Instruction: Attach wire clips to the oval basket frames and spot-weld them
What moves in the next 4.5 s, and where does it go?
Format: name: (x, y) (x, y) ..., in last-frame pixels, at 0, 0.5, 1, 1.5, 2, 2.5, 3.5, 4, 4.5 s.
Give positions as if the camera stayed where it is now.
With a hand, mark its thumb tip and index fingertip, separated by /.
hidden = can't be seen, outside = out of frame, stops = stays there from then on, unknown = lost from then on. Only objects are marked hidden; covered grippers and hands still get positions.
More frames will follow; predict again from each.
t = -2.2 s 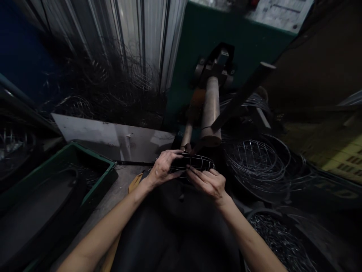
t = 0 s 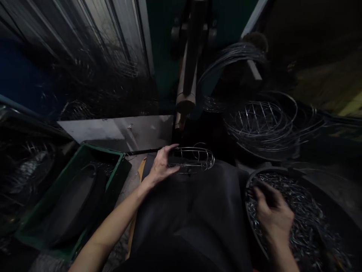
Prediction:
oval wire basket frame: (190, 159) (193, 162) (192, 159) (193, 151) (193, 143) (191, 141) (180, 152) (180, 164) (180, 164)
small wire clip: hidden (208, 173) (192, 155) (192, 146) (192, 139) (190, 137) hidden hidden hidden
left hand: (178, 164)/(177, 148) (182, 168)/(185, 154) (181, 165)/(184, 149) (180, 159)/(183, 143) (181, 151)/(183, 136) (180, 148)/(182, 133) (166, 155)/(159, 138) (160, 165)/(153, 153) (157, 162)/(153, 153)

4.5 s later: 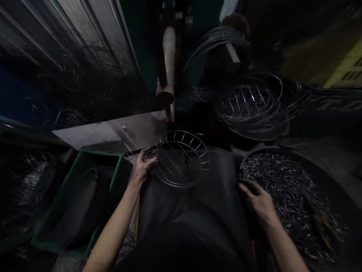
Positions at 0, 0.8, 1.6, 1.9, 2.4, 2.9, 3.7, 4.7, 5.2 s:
oval wire basket frame: (179, 158) (189, 154) (188, 150) (190, 147) (188, 142) (185, 137) (185, 132) (184, 155) (186, 151)
small wire clip: (237, 181) (187, 158) (187, 145) (187, 143) (187, 139) (184, 135) (183, 131) hidden hidden
left hand: (157, 158)/(152, 151) (181, 158)/(183, 144) (179, 157)/(178, 142) (178, 155)/(179, 141) (178, 150)/(178, 137) (177, 146)/(176, 133) (176, 141)/(176, 128) (168, 162)/(164, 145) (169, 158)/(166, 141)
right hand: (252, 187)/(246, 182) (191, 160)/(187, 151) (191, 156)/(185, 152) (192, 154)/(185, 153) (191, 149)/(185, 148) (189, 144)/(183, 143) (187, 142)/(183, 139) (272, 195)/(264, 191) (276, 197)/(271, 200)

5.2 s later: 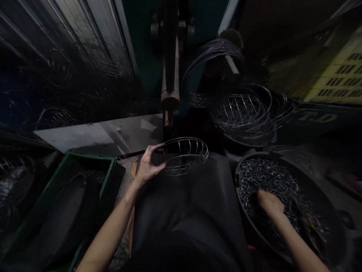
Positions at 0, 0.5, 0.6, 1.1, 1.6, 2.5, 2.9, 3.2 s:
oval wire basket frame: (182, 156) (185, 155) (185, 157) (186, 158) (182, 148) (181, 143) (181, 138) (178, 138)
small wire clip: hidden (234, 171) (212, 168) (185, 149) (182, 142) (182, 138) (182, 133) (180, 133)
left hand: (164, 162)/(162, 145) (168, 161)/(172, 144) (172, 161)/(177, 144) (174, 161)/(178, 143) (169, 156)/(172, 139) (171, 151)/(173, 138) (170, 147)/(172, 133) (168, 146)/(170, 132)
right hand: (263, 199)/(259, 202) (242, 177)/(238, 172) (227, 176)/(222, 168) (192, 158)/(184, 154) (189, 152)/(181, 151) (188, 150)/(181, 148) (187, 145)/(179, 143) (185, 145)/(177, 142)

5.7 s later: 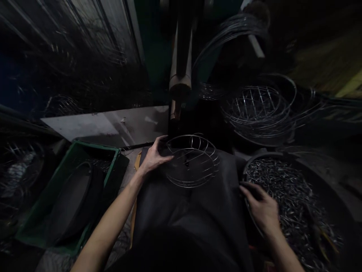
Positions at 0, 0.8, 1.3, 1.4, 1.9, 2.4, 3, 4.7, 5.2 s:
oval wire basket frame: (190, 160) (187, 150) (186, 145) (186, 144) (184, 142) (183, 138) (184, 132) (187, 150) (192, 158)
small wire clip: (239, 184) (190, 150) (188, 138) (188, 137) (185, 136) (184, 132) (185, 127) hidden hidden
left hand: (173, 156)/(168, 136) (174, 155)/(180, 141) (173, 152)/(176, 136) (173, 151)/(176, 135) (170, 149)/(172, 133) (169, 146)/(170, 131) (170, 140)/(170, 127) (171, 155)/(173, 145) (181, 162)/(183, 149)
right hand: (253, 190)/(248, 182) (195, 155)/(192, 149) (194, 148)/(183, 147) (194, 148)/(183, 146) (191, 146)/(182, 146) (190, 143)/(183, 142) (189, 138)/(183, 135) unknown

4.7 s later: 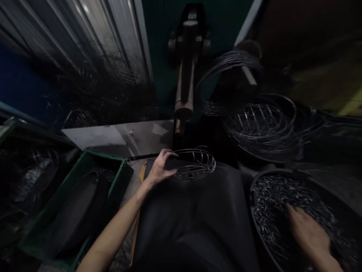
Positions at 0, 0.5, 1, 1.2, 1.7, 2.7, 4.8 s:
oval wire basket frame: (191, 163) (195, 172) (195, 170) (192, 169) (194, 165) (192, 150) (179, 173)
small wire clip: hidden hidden hidden (197, 169) (192, 163) (190, 146) hidden
left hand: (174, 168)/(176, 158) (184, 175)/(187, 162) (184, 171)/(188, 158) (182, 172)/(187, 160) (183, 170)/(188, 157) (181, 157)/(182, 145) (164, 176)/(160, 155)

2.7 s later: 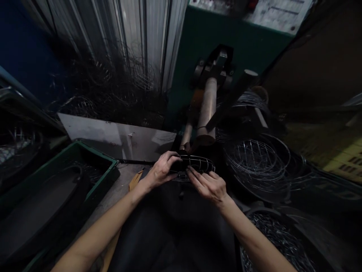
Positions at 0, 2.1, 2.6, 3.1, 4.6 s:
oval wire basket frame: (191, 168) (170, 187) (182, 190) (188, 192) (187, 174)
left hand: (177, 172)/(181, 161) (154, 187)/(155, 164) (159, 187)/(165, 168) (171, 191)/(180, 178) (172, 178)/(176, 164)

